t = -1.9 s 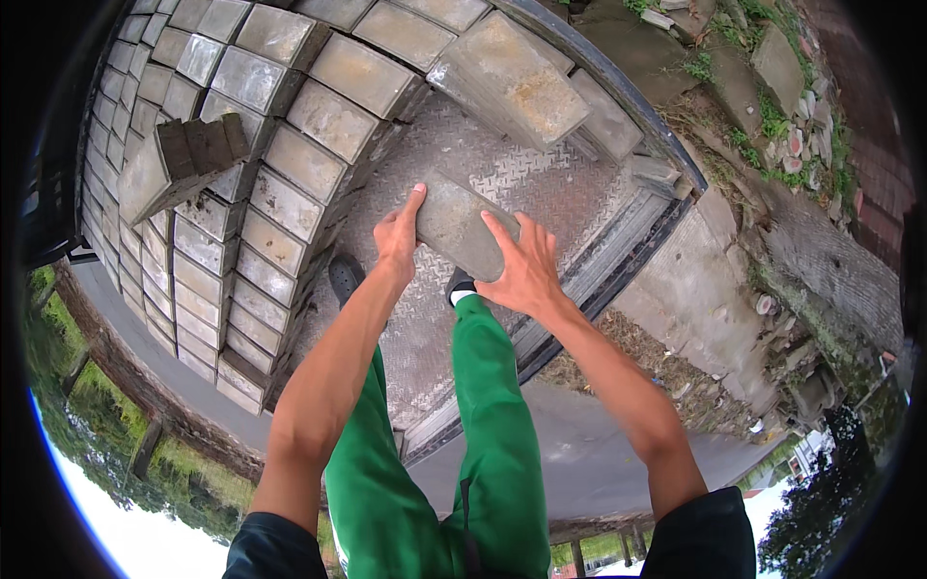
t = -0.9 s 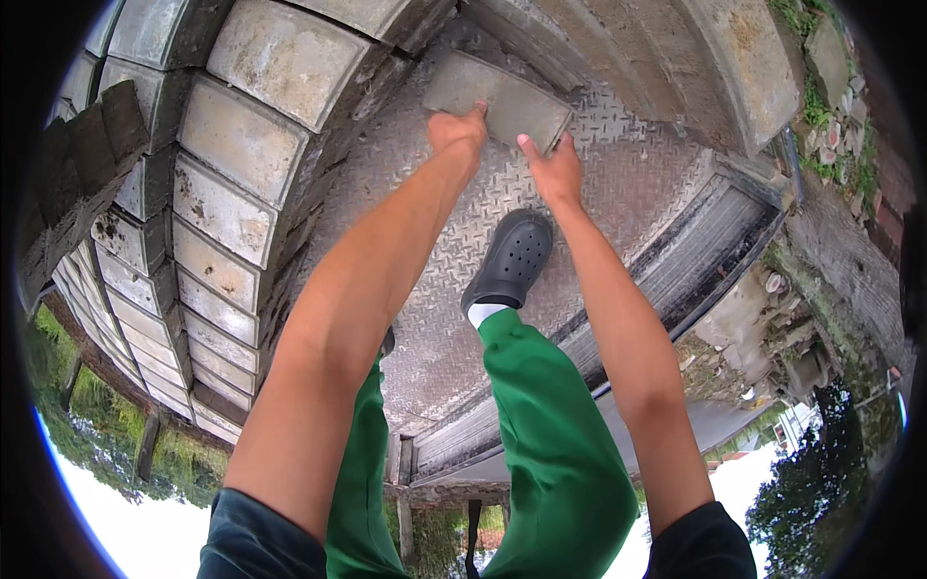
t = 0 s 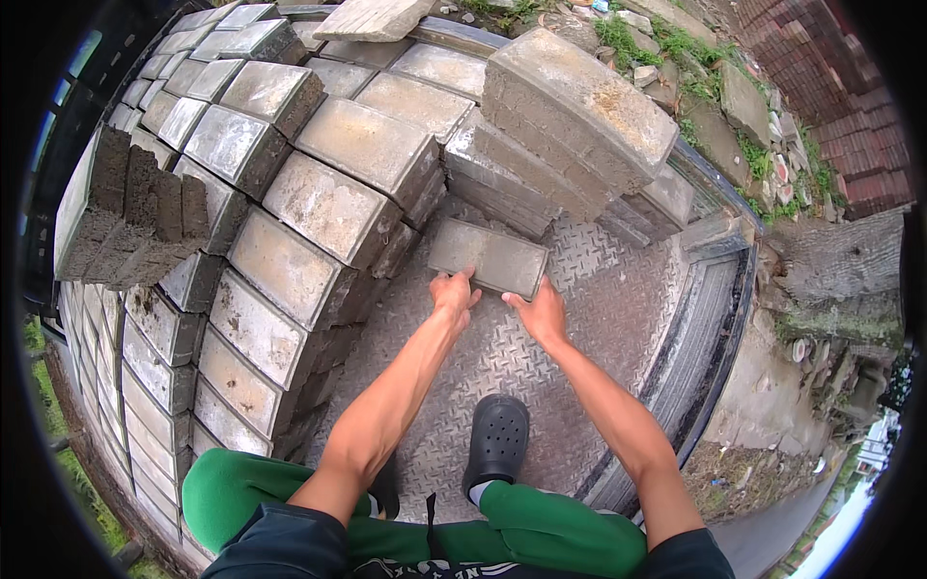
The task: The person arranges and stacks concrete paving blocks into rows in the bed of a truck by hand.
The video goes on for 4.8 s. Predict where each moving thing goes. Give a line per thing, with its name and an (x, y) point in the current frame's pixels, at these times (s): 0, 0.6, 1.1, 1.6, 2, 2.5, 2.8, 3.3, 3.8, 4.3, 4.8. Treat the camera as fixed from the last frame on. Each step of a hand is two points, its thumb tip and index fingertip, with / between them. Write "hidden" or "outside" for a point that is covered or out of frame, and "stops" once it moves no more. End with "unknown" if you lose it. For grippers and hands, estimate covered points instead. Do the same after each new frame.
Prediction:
gray concrete paving block: (488, 258) (483, 242) (498, 234) (522, 269) stops
rust-stained concrete paving block: (582, 101) (582, 101) (582, 101) (582, 101) (582, 101) (596, 100) (597, 99) (510, 249) (499, 260) (497, 253) (482, 223)
left hand: (472, 266)/(462, 265) (470, 252)/(459, 252) (463, 251)/(451, 245) (467, 212)/(436, 208) (524, 47)/(483, 68) (537, 54)/(479, 67) (520, 37)/(476, 56) (428, 202)/(441, 210) (451, 226)/(429, 248) (482, 256)/(479, 258) (464, 223)/(466, 238)
right hand: (504, 296)/(535, 276) (494, 278)/(530, 270) (490, 280)/(527, 272) (541, 265)/(554, 270) (598, 162)/(685, 119) (578, 154)/(661, 94) (575, 149)/(666, 77) (508, 300)/(562, 200) (510, 309)/(553, 250) (514, 306)/(555, 284) (510, 266)/(544, 245)

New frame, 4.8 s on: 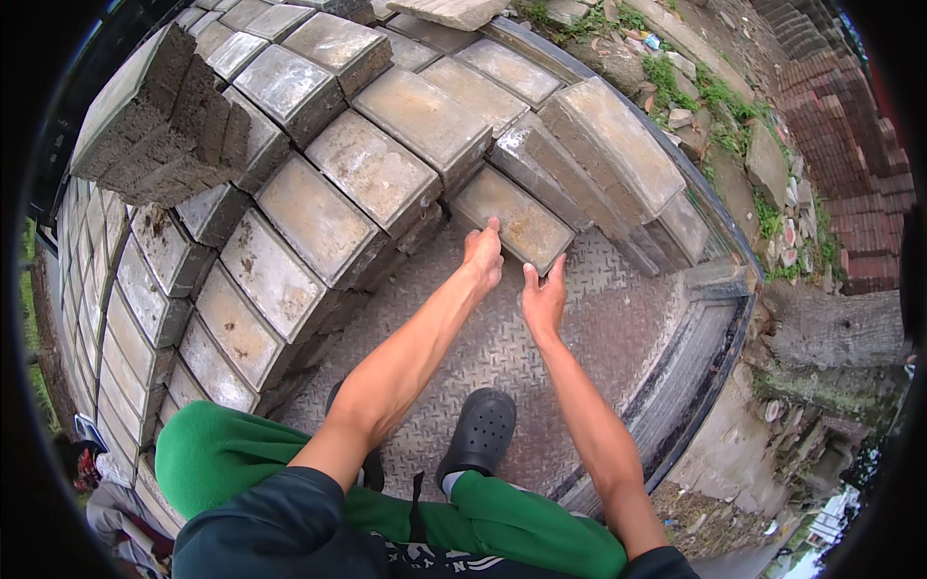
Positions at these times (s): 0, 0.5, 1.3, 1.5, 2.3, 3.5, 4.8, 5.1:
tan-gray concrete paving block: (614, 151) (614, 151) (614, 151) (614, 151) (618, 144) (534, 243) (516, 205) (521, 208)
left hand: (493, 216)/(488, 231) (492, 213)/(493, 238) (490, 214)/(482, 230) (478, 202)/(464, 203) (582, 94)/(523, 85) (509, 223)/(450, 208) (522, 236)/(466, 213) (504, 243)/(460, 219)
right hand: (528, 265)/(563, 253) (509, 278)/(541, 269) (519, 290)/(545, 267) (571, 263)/(564, 277) (596, 193)/(668, 155) (528, 297)/(607, 266) (529, 277)/(565, 252) (614, 216)/(664, 199)

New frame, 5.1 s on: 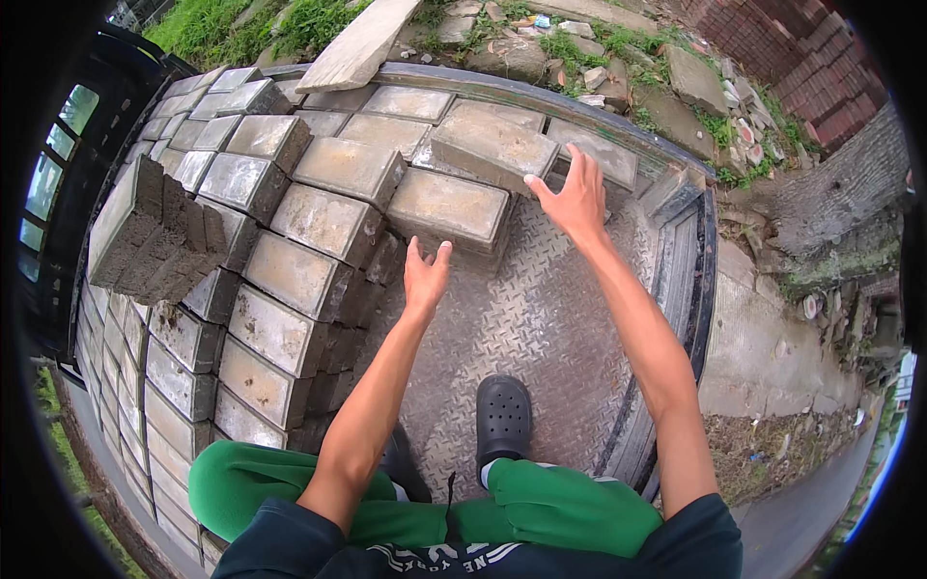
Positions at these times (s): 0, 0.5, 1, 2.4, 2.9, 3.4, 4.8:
brownish concrete paving block: (494, 146) (491, 142) (513, 172) (452, 297) (460, 300) (440, 286) (430, 280)
left hand: (450, 242)/(413, 239) (468, 281)/(437, 271) unknown
right hand: (530, 179)/(570, 145) (492, 183)/(504, 121) (517, 218)/(537, 160) (473, 336)/(489, 285) (490, 339)/(511, 328) (464, 322)/(487, 308) (279, 175)/(302, 171)

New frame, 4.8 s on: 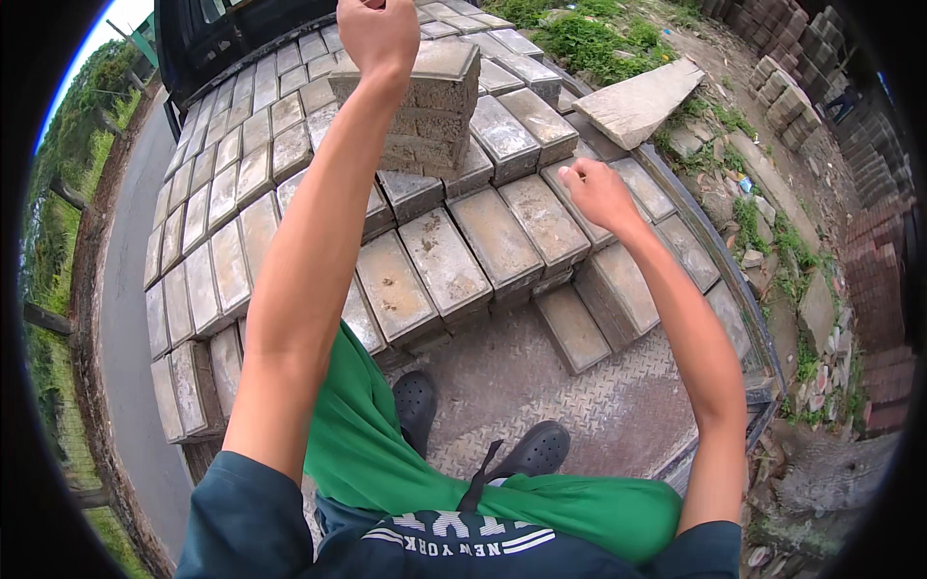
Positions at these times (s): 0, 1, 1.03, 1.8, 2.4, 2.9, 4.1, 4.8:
gray-brown concrete paving block: (420, 69) (398, 66) (397, 65) (556, 144) (611, 350) (598, 351) (605, 305) (629, 308)
left hand: outside (356, 46)/(341, 83) (353, 46)/(341, 83) (497, 98)/(486, 116) (563, 301)/(549, 314) (549, 314)/(540, 322) (562, 313)/(541, 308) (561, 313)/(575, 331)
right hand: (561, 171)/(572, 182) (414, 101)/(461, 29) (414, 98)/(461, 24) (571, 188)/(633, 131) (591, 383)/(645, 358) (564, 394)/(620, 372) (562, 360)/(594, 362) (561, 362)/(608, 352)

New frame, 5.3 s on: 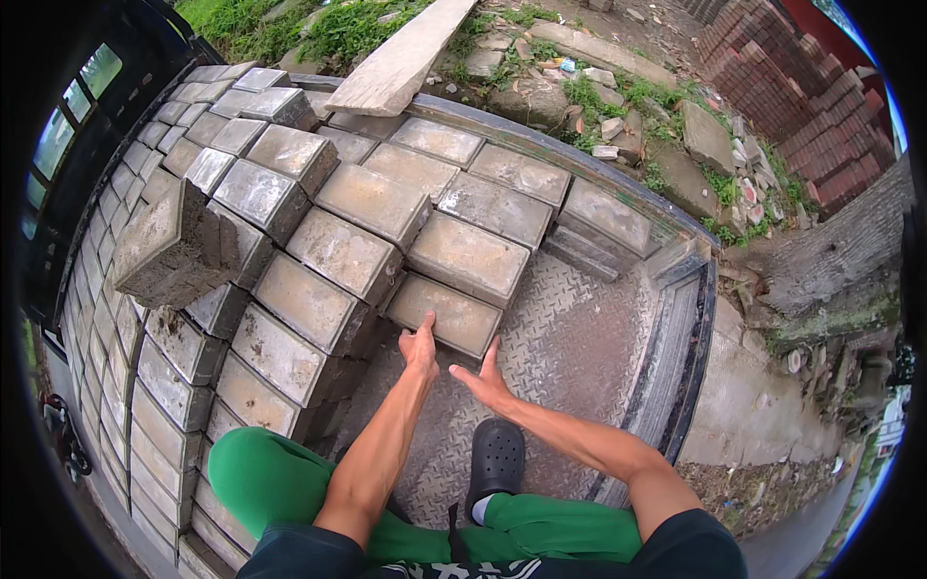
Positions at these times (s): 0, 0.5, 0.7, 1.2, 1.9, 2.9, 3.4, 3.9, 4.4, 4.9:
gray-brown concrete paving block: (445, 314) (406, 339) (383, 379) (383, 379) (383, 379) (383, 379) hidden hidden hidden hidden
speckled concrete paving block: (155, 239) (155, 239) (155, 239) (155, 239) (172, 229) (479, 346) (454, 329) (437, 305) (435, 305) (396, 342)
left hand: (430, 312)/(422, 321) (432, 314)/(422, 328) (433, 311)/(418, 327) (167, 176)/(168, 184) (134, 239)/(139, 265) (436, 341)/(411, 348) (445, 340)/(403, 344) (430, 316)/(400, 322) (429, 311)/(428, 322) (214, 205)/(222, 222)
right hand: (448, 371)/(491, 342) (444, 375)/(494, 341) (456, 378)/(495, 331) (301, 201)/(324, 198) (175, 220)/(212, 216) (520, 349)/(519, 346) (493, 344)/(511, 352) (471, 309)/(501, 313) (470, 312)/(501, 320) (395, 302)/(416, 314)

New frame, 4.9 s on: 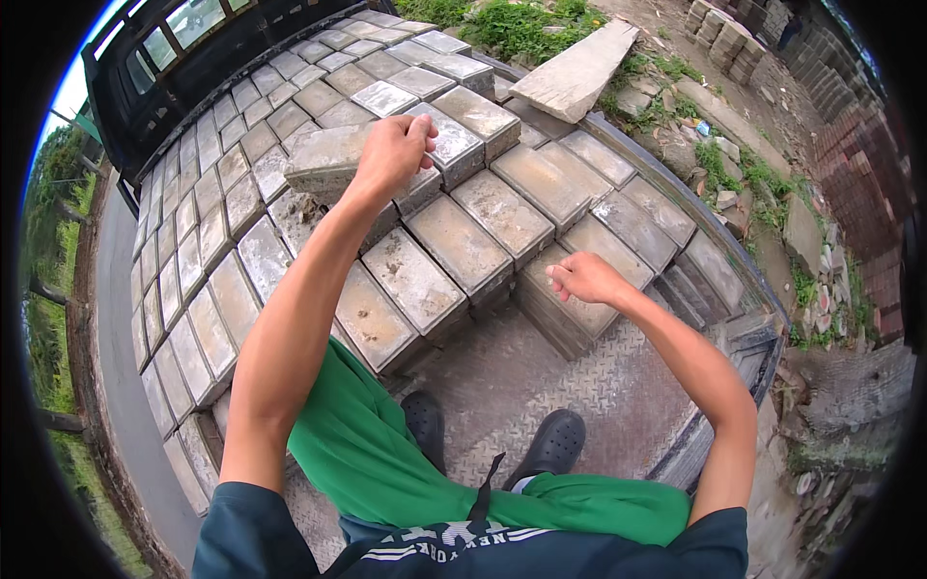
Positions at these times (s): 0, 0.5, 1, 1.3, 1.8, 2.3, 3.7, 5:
rough gray concrete paving block: (330, 156) (329, 158) (337, 165) (388, 185) (588, 323) (573, 375) (539, 363) (524, 339)
left hand: (439, 122)/(431, 140) (278, 189)/(286, 191) (296, 162)/(308, 167) (351, 122)/(336, 141) (543, 299)/(508, 282) (531, 383)/(524, 395) (527, 368)/(493, 352) (508, 346)/(474, 329)
right hand: (549, 271)/(559, 289) (369, 197)/(358, 120) (373, 206)/(367, 135) (429, 231)/(432, 152) (594, 378)/(627, 319) (581, 428)/(608, 382) (586, 391)/(575, 398) (542, 376)/(543, 375)

